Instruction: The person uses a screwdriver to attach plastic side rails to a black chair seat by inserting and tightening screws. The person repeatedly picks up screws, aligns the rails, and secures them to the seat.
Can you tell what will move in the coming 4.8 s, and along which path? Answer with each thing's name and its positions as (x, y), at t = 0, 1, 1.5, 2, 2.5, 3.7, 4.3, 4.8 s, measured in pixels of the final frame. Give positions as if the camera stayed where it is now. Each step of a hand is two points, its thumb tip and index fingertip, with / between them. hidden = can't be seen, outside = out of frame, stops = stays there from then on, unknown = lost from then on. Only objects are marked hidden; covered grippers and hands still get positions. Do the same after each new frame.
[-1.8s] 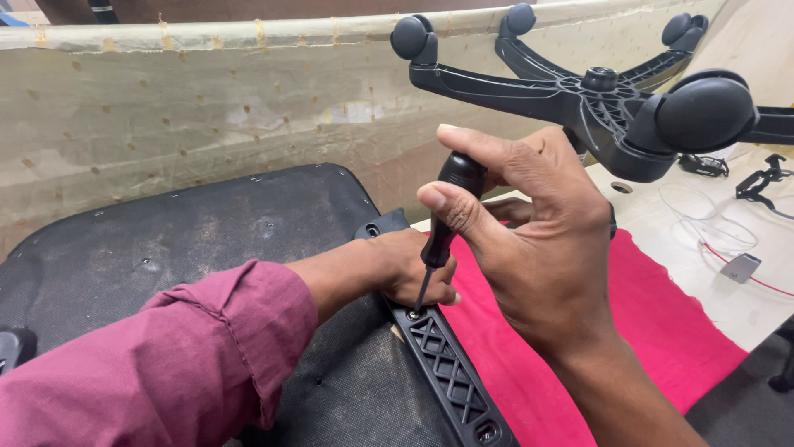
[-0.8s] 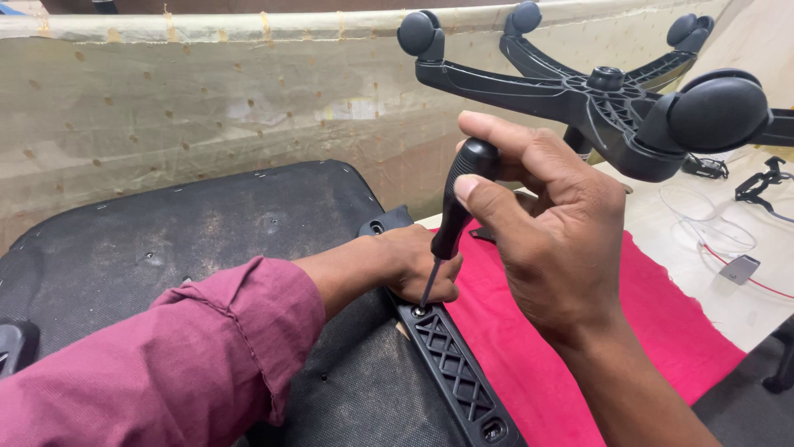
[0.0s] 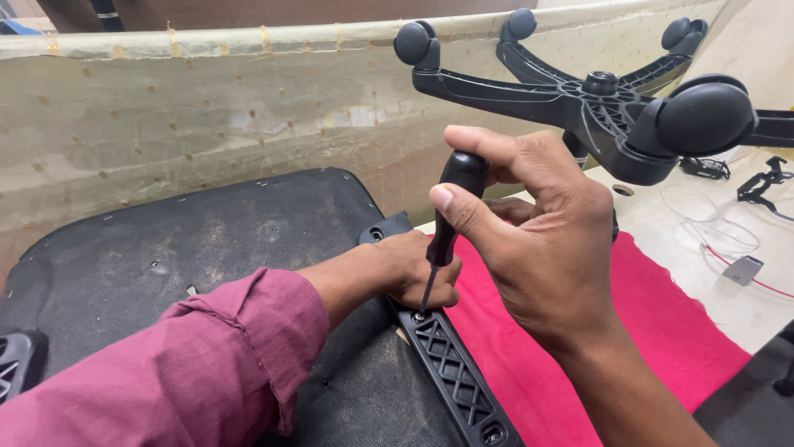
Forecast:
left hand: (449, 294)/(432, 291) (448, 300)/(433, 291) (443, 296)/(432, 290) (443, 297)/(427, 293) (444, 299)/(428, 294) (461, 299)/(437, 286) stops
right hand: (442, 192)/(450, 132) (447, 174)/(455, 120) (450, 181)/(450, 129) (460, 185)/(457, 132) (453, 181)/(452, 131) (445, 196)/(457, 124) (445, 192)/(465, 131) (450, 179)/(471, 122)

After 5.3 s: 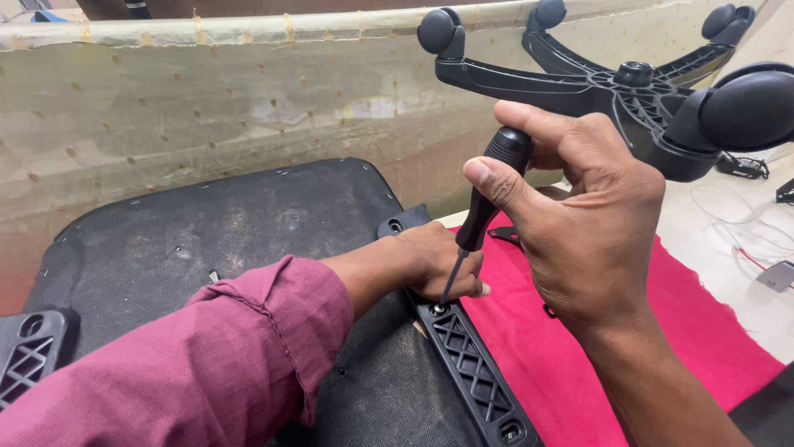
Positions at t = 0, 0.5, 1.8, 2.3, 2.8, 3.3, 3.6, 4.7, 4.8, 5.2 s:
black-handled screwdriver: (480, 215) (490, 212) (468, 217) (462, 219) (468, 213) (472, 222) (472, 223) (466, 221) (470, 221) (476, 223)
left hand: (485, 293)/(458, 282) (485, 295)/(454, 286) (479, 296)/(452, 287) (472, 292)/(451, 286) (471, 296)/(451, 287) (477, 301)/(449, 288) (479, 302)/(451, 289) (477, 306)/(448, 290) stops
right hand: (474, 167)/(500, 107) (482, 158)/(514, 113) (482, 161)/(483, 110) (458, 164)/(483, 114) (463, 165)/(480, 110) (471, 172)/(484, 122) (483, 169)/(491, 118) (475, 169)/(491, 124) (473, 170)/(495, 123) (484, 168)/(500, 123)

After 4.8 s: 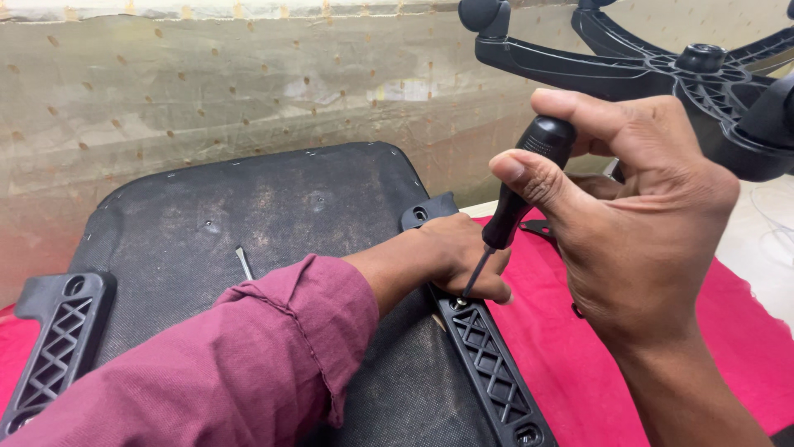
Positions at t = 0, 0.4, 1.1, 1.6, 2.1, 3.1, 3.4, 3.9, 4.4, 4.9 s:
black-handled screwdriver: (510, 209) (516, 211) (514, 205) (521, 207) (527, 208) (526, 206) (514, 207) (451, 252) (446, 311) (425, 338)
black plastic loop armrest: (481, 344) (481, 343) (482, 344) (485, 350) (487, 350) (488, 351) (480, 351) (445, 357) (431, 361) (451, 340)
small silver screw: (460, 302) (460, 302) (461, 303) (463, 305) (465, 305) (465, 309) (390, 355) stops
left hand: (507, 300)/(476, 283) (508, 302)/(473, 284) (507, 298)/(478, 281) (504, 291)/(477, 283) (503, 291)/(479, 284) (498, 291)/(474, 287) (504, 291)/(471, 289) (439, 298)/(407, 307) (380, 313)/(380, 297) (376, 357)/(374, 319)
right hand: (517, 152)/(545, 102) (528, 151)/(550, 101) (529, 149)/(544, 85) (542, 153)/(550, 96) (558, 148)/(564, 92) (529, 152)/(554, 83) (508, 170)/(545, 88) (441, 227)/(456, 163) (441, 273)/(470, 215) (393, 325)/(401, 349)

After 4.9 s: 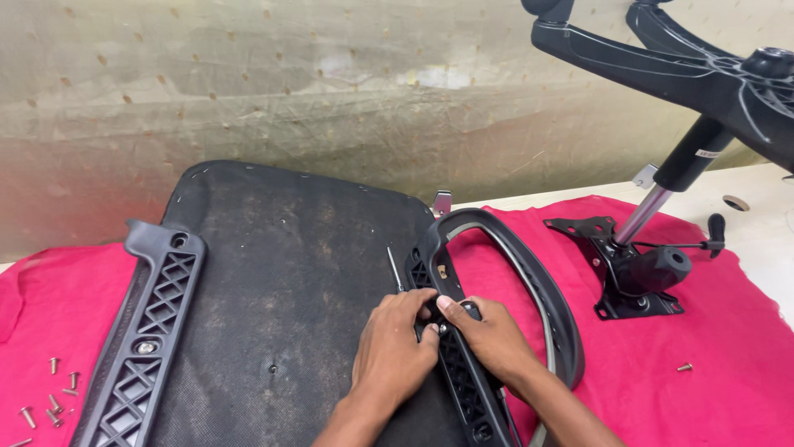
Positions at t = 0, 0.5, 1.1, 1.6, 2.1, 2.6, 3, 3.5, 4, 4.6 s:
black-handled screwdriver: (473, 317) (484, 316) (485, 336) (506, 318) (514, 310) (512, 314) (535, 294) (458, 294) (407, 304) (392, 328)
black plastic loop armrest: (496, 320) (495, 323) (509, 331) (531, 329) (541, 323) (542, 324) (550, 325) (484, 263) stops
small silver screw: (442, 329) (441, 328) (445, 333) hidden hidden hidden hidden hidden (511, 290) hidden
left hand: (432, 327)/(431, 293) (442, 338)/(436, 314) (451, 342)/(449, 320) (470, 334)/(473, 322) (473, 331)/(476, 321) (485, 356)/(476, 332) (508, 358)/(496, 313) (491, 292)/(488, 289) (435, 285)/(440, 285) (434, 309)/(418, 302)
right hand: (445, 301)/(448, 323) (453, 309)/(453, 321) (455, 343)/(453, 340) (485, 329)/(496, 330) (495, 321)/(503, 323) (492, 322)/(497, 318) (507, 273)/(510, 282) (512, 237)/(500, 250) (522, 294)/(519, 285) (521, 282)/(528, 289)

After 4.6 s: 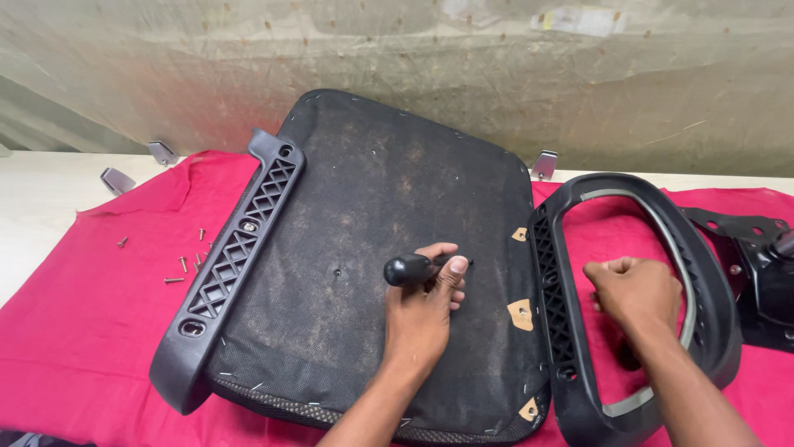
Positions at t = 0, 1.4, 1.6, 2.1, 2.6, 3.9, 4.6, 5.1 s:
black-handled screwdriver: (424, 267) (213, 256) (225, 256) (196, 187) (274, 145) (243, 155) (252, 159) (256, 168)
left hand: (464, 259)/(457, 252) (219, 233)/(228, 234) (224, 231)/(236, 234) (188, 152)/(240, 166) (268, 194)/(271, 203) (289, 238)/(249, 212) (298, 245)/(256, 229) (285, 252)/(269, 254)
right hand: (588, 268)/(596, 279) (172, 261)/(195, 253) (172, 250)/(195, 239) (191, 191)/(192, 170) (265, 152)/(304, 64) (237, 132)/(247, 78) (247, 117)/(252, 86) (256, 137)/(271, 131)

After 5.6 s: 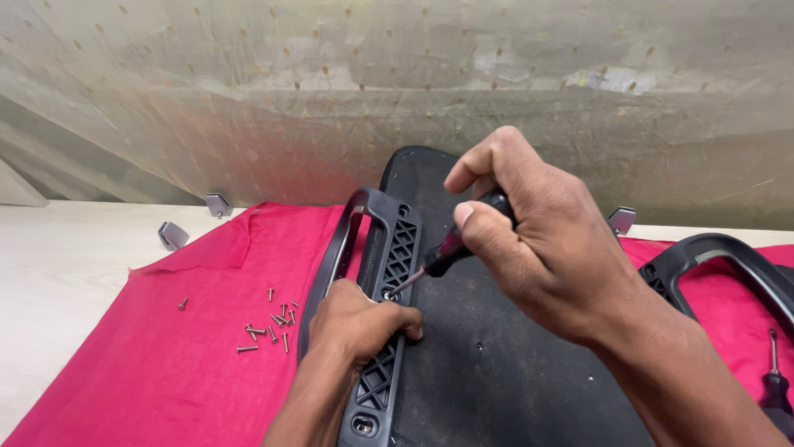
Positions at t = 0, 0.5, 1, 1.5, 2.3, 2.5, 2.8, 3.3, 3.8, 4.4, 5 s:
black-handled screwdriver: (449, 250) (446, 237) (453, 234) (452, 234) (458, 241) (455, 230) (456, 231) (448, 232) (453, 234) (453, 227) (460, 227)
right hand: (453, 188)/(464, 180) (446, 210)/(457, 177) (467, 169)/(471, 171) (460, 179)/(479, 194) (475, 177)/(485, 166) (463, 168)/(494, 200) (458, 163)/(476, 163) (452, 174)/(478, 160) (454, 178)/(483, 166) (462, 175)/(470, 156) (465, 169)/(491, 180)

